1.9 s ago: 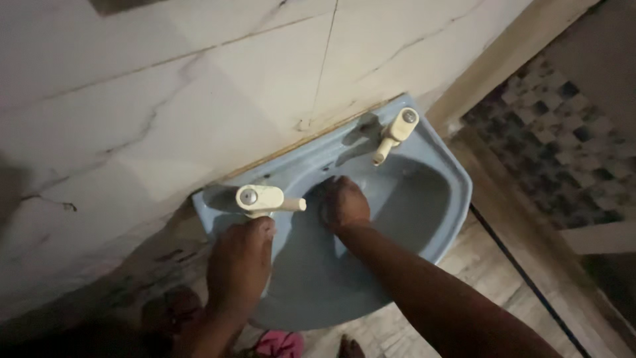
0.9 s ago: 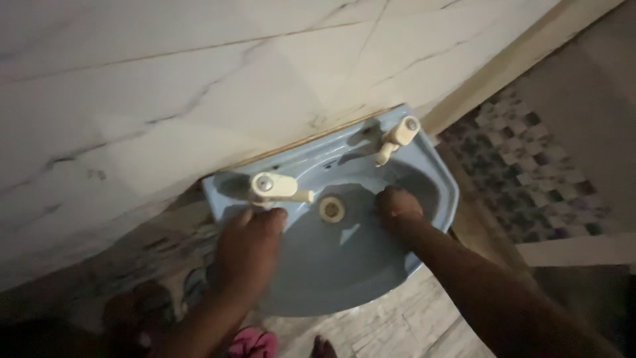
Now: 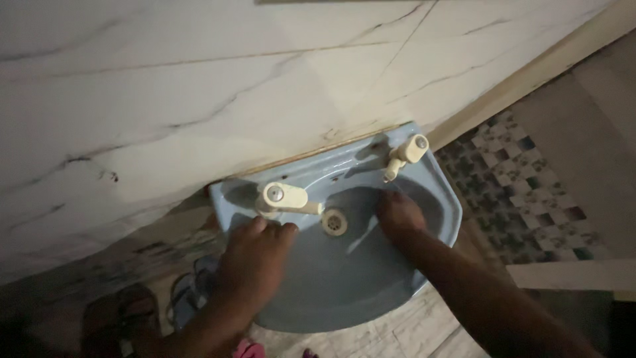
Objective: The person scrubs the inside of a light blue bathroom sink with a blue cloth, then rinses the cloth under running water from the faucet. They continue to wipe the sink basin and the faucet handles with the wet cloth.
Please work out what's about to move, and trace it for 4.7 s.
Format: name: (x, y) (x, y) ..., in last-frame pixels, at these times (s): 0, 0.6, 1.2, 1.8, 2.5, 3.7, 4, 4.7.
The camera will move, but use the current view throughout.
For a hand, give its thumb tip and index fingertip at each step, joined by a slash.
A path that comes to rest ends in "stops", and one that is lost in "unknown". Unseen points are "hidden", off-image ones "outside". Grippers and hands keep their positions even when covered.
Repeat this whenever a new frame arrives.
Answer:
blue scrubbing cloth: hidden hidden hidden hidden hidden (420, 224) (444, 206) (372, 191)
left hand: (283, 245)/(289, 231) (282, 250)/(284, 242) (284, 245)/(288, 234) (294, 243)/(294, 239) (299, 257)/(302, 254) (393, 252)/(385, 247) (377, 248)/(375, 244) (370, 244)/(366, 247)
right hand: (379, 210)/(381, 206) (378, 223)/(379, 216) (376, 270)/(379, 263) (294, 265)/(299, 259) (384, 280)/(378, 269) (427, 232)/(419, 230) (447, 236)/(431, 224) (381, 207)/(379, 200)

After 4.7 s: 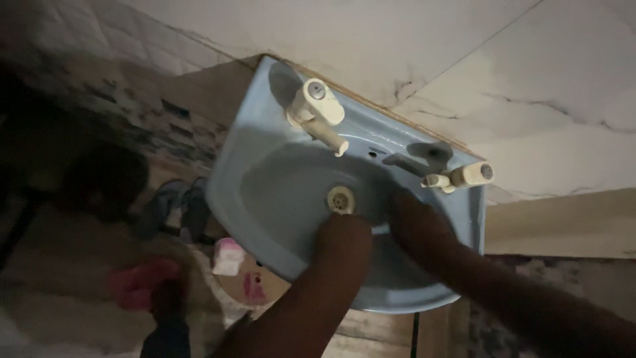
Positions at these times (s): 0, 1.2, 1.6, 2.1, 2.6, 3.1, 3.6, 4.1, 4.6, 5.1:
blue scrubbing cloth: (397, 198) (398, 183) (397, 177) (410, 159) (406, 164) (332, 142) (407, 173) (387, 182) (368, 190) (350, 198)
left hand: (358, 240)/(353, 241) (324, 183)/(324, 168) (323, 171)/(324, 162) (291, 177)/(307, 167) (304, 160)/(328, 147) (307, 149)/(323, 138) (292, 156)/(310, 142) (294, 170)/(308, 163) (284, 175)/(301, 174) (278, 146)/(299, 142)
right hand: (395, 219)/(397, 212) (401, 198)/(410, 199) (396, 203)/(395, 187) (380, 205)/(409, 160) (352, 187)/(389, 162) (309, 174)/(317, 153) (383, 215)/(398, 181) (420, 245)/(424, 238) (365, 270)/(366, 260) (326, 226)/(340, 193)

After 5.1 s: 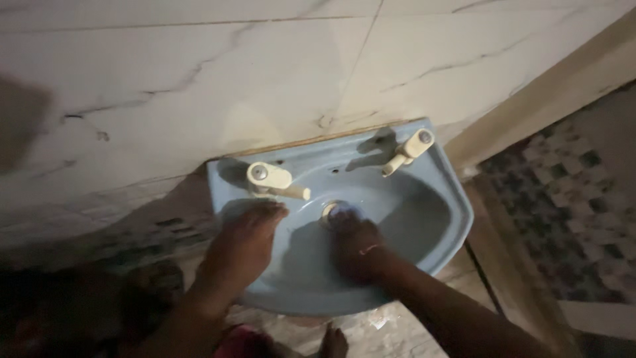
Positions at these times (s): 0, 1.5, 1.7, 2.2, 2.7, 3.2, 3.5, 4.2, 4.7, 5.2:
blue scrubbing cloth: (343, 214) (320, 220) (323, 214) (326, 215) (342, 217) (329, 210) (337, 210) (318, 225) (341, 226) (336, 221)
left hand: (265, 227)/(279, 212) (271, 236)/(287, 224) (278, 239)/(290, 224) (272, 229)/(290, 215) (275, 227)/(290, 216) (275, 226)/(295, 213) (275, 222)/(291, 212) stops
right hand: (339, 248)/(333, 215) (314, 254)/(314, 222) (318, 255)/(319, 220) (321, 248)/(314, 218) (341, 250)/(337, 218) (327, 242)/(321, 214) (329, 252)/(327, 213) (317, 260)/(310, 228) (341, 258)/(329, 226) (330, 251)/(322, 219)

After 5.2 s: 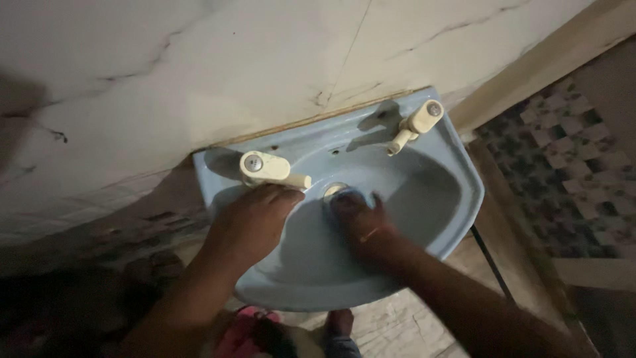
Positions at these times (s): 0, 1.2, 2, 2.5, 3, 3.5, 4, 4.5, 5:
blue scrubbing cloth: (346, 203) hidden hidden (379, 216) (350, 215) (359, 198) (405, 215) (331, 224) (292, 201)
left hand: (282, 210)/(298, 197) (285, 205)/(298, 193) (286, 191)/(299, 183) (305, 220)/(295, 204) (305, 187)/(292, 161) (305, 189)/(291, 155) (358, 210)/(357, 190) (285, 202)/(279, 180) (276, 174)/(253, 160)
right hand: (341, 234)/(331, 202) (354, 275)/(357, 266) (335, 258)/(347, 259) (381, 184)/(369, 187) (354, 199)/(342, 196) (358, 183)/(353, 183) (405, 198)/(402, 189) (338, 188)/(329, 197) (316, 166)/(297, 173)

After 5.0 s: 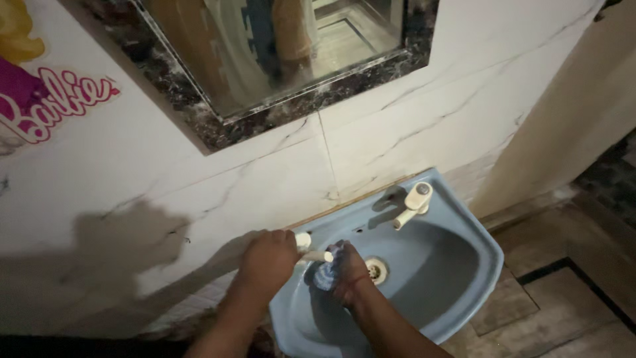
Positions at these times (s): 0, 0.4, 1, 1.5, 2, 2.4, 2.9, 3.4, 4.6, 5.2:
blue scrubbing cloth: (328, 271) (324, 265) (366, 266) (355, 272) (344, 272) (376, 262) (360, 275) (367, 274) (363, 263) (365, 253)
left hand: (301, 252)/(288, 243) (307, 240)/(290, 244) (340, 268)/(340, 257) (345, 256)/(347, 261) (327, 292)/(324, 294) (307, 273)/(316, 271) (290, 276)/(292, 269) (277, 282)/(277, 267) (314, 275)/(342, 257) (311, 251)/(358, 241)
right hand: (344, 241)/(329, 248) (339, 239)/(329, 244) (375, 249)/(370, 251) (355, 254)/(346, 259) (343, 248)/(336, 258) (368, 261)/(367, 263) (349, 279)/(349, 279) (363, 269)/(357, 270) (361, 266)/(358, 258) (371, 287)/(361, 285)

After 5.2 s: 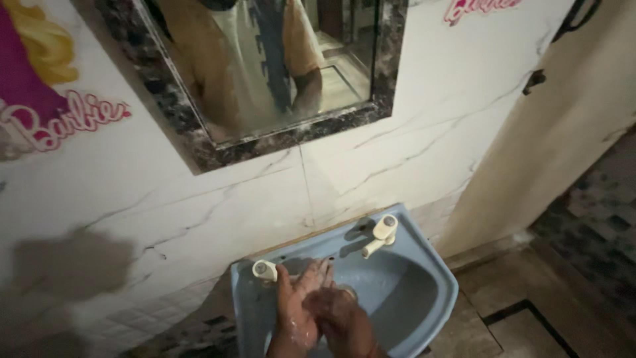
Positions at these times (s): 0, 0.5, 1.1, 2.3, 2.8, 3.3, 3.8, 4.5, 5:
blue scrubbing cloth: (329, 272) (331, 262) (316, 266) (270, 261) (284, 263) (277, 262) hidden hidden hidden
cream faucet handle: (264, 271) (264, 271) (264, 271) (272, 268) (280, 263) (276, 260) (268, 264) (260, 269) (254, 268)
left hand: (279, 267)/(324, 261) (289, 258)/(332, 254) (266, 267)/(253, 248) (282, 279)/(277, 254) (278, 277)/(273, 253) (282, 277)/(272, 250) (277, 281)/(273, 260) (269, 276)/(264, 256) (269, 278)/(265, 261)
right hand: (329, 302)/(321, 300) (331, 270)/(324, 263) (313, 271)/(310, 260) (275, 265)/(266, 257) (292, 260)/(284, 258) (285, 262)/(276, 261) (272, 267)/(264, 262) (273, 274)/(262, 271) (270, 260)/(260, 258)

